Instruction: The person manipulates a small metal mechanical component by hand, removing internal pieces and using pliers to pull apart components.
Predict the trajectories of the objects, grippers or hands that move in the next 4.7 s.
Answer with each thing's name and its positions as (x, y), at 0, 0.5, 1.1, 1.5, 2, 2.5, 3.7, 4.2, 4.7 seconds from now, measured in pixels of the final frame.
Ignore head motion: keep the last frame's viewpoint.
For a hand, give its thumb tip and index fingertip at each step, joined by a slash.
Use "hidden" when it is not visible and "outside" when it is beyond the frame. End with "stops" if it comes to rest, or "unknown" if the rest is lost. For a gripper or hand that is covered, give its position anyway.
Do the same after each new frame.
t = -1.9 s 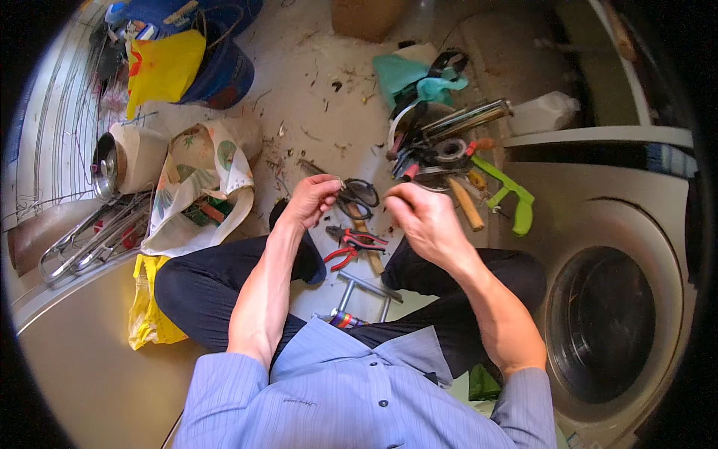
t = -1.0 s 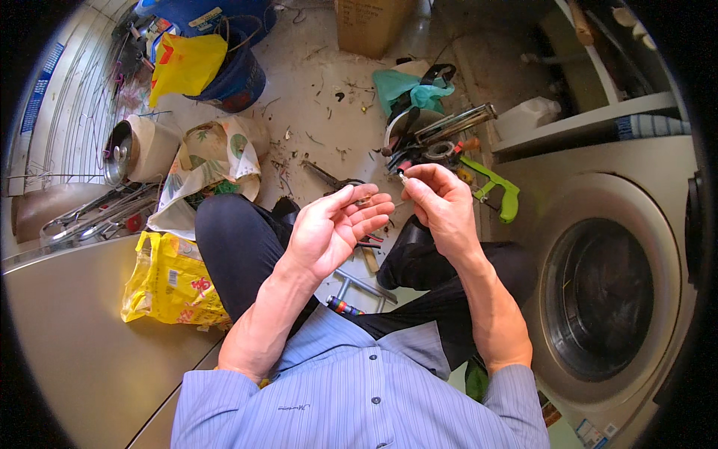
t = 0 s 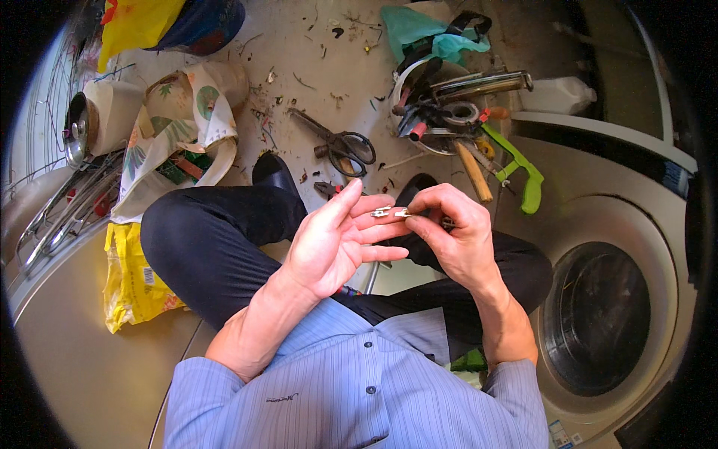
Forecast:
small brass contact clip: (381, 211) (382, 209) (384, 211) (386, 213) (385, 210) (383, 205) (383, 203) (388, 212) (394, 205)
small flat metal terminal: (402, 213) (387, 220) (385, 223) (382, 226) (384, 222) (384, 214) stops
left hand: (348, 182)/(393, 201) (352, 181)/(390, 199) (359, 188)/(392, 201) (361, 190)/(394, 204) (358, 185)/(392, 199) (354, 180)/(389, 193) (354, 184)/(389, 194) (356, 184)/(393, 193) (359, 182)/(393, 186)
right hand: (414, 220)/(415, 208) (405, 225)/(402, 214) (403, 230)/(400, 220) (401, 234)/(398, 222) (409, 216)/(413, 208) (420, 204)/(424, 198) (412, 201)/(413, 193) (411, 203)/(413, 196) (402, 215)/(401, 199)

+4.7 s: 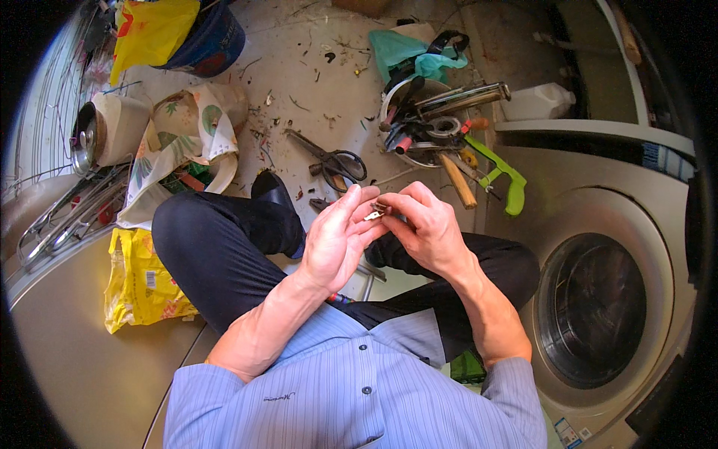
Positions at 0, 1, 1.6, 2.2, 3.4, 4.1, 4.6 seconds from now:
small brass contact clip: (380, 208) (375, 210) (376, 222) hidden hidden (469, 274) (429, 269)
left hand: (348, 187)/(379, 191) (340, 182)/(379, 182) (369, 189)/(390, 197) (374, 182)/(380, 191) (356, 170)/(358, 170) (378, 209)/(380, 206) (406, 268)/(409, 249)
right hand: (389, 218)/(386, 203) (394, 218)/(390, 199) (378, 231)/(382, 224) (558, 314)/(570, 321) unknown

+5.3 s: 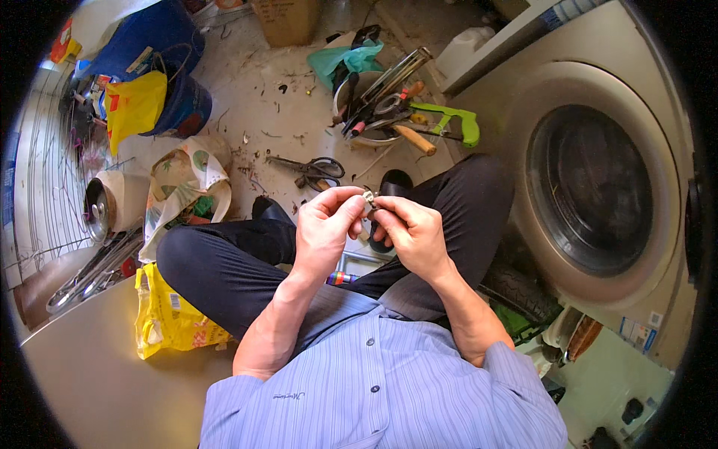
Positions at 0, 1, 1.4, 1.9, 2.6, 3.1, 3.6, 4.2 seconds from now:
small brass contact clip: (369, 199) (360, 198) (349, 222) (354, 233) (362, 231) (359, 234) (358, 235) (366, 209)
small black component with metal pin: (372, 209) (381, 205) (380, 208) (373, 219) (371, 219) (370, 214) (369, 213) (390, 136)
left hand: (359, 199)/(364, 192) (347, 197)/(359, 187) (337, 205)/(342, 218) (343, 195)/(350, 223) (362, 208)/(367, 213) (359, 210)/(363, 212) (357, 210)/(361, 211) (365, 187)/(366, 189)
right hand: (382, 212)/(375, 203) (391, 203)/(377, 211) (391, 203)/(379, 215) (382, 213)/(373, 224) (380, 213)/(372, 222) (378, 217)/(376, 208) (374, 219)/(369, 209) (398, 139)/(398, 137)

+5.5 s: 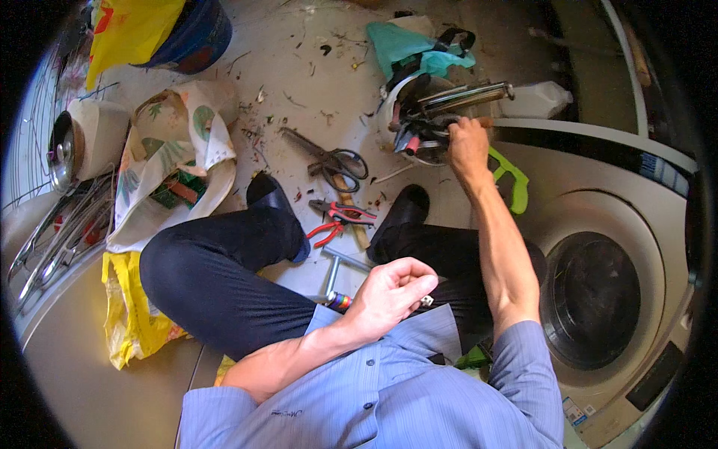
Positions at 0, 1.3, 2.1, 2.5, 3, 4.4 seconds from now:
left hand: (433, 277)/(434, 277) (341, 239)/(343, 236) (296, 197)/(288, 196) (298, 194)/(292, 194) (306, 195)/(303, 190) (436, 138)/(428, 135)
right hand: (453, 133)/(453, 132) (470, 157)/(458, 151) (513, 192)/(501, 183) (493, 187)/(483, 180) (488, 187)/(475, 183) (583, 184)/(574, 172)

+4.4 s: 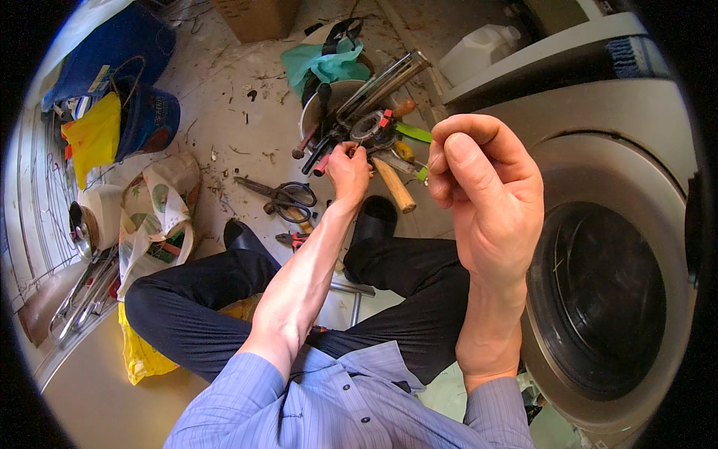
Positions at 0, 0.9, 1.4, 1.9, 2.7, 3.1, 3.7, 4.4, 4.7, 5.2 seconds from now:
small black component with metal pin: hidden hidden hidden hidden hidden (277, 229) (257, 264) (253, 261) (255, 261) (245, 268)
left hand: (361, 145)/(357, 144) (360, 142)/(358, 142) (360, 144)/(358, 144) (360, 146)/(358, 144) (354, 166)/(357, 163) (267, 241)/(277, 228) (241, 270)/(257, 265) (241, 264)/(257, 262) (237, 264)/(254, 269) (229, 263)/(247, 284)
right hand: (459, 141)/(439, 128) (439, 143)/(422, 131) unknown

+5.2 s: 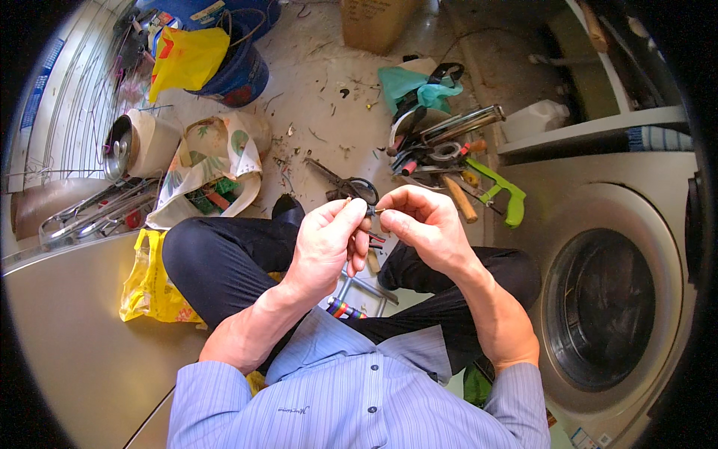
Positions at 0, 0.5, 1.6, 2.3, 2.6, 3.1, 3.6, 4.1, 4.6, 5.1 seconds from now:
left hand: (358, 202)/(366, 226) (361, 203)/(367, 226) (369, 217)/(372, 201) (370, 214)/(370, 205) (369, 217)/(369, 210) (367, 217)/(367, 207) (370, 214)/(373, 206) (362, 206)/(372, 202) (357, 207)/(370, 203) (352, 204)/(366, 198)

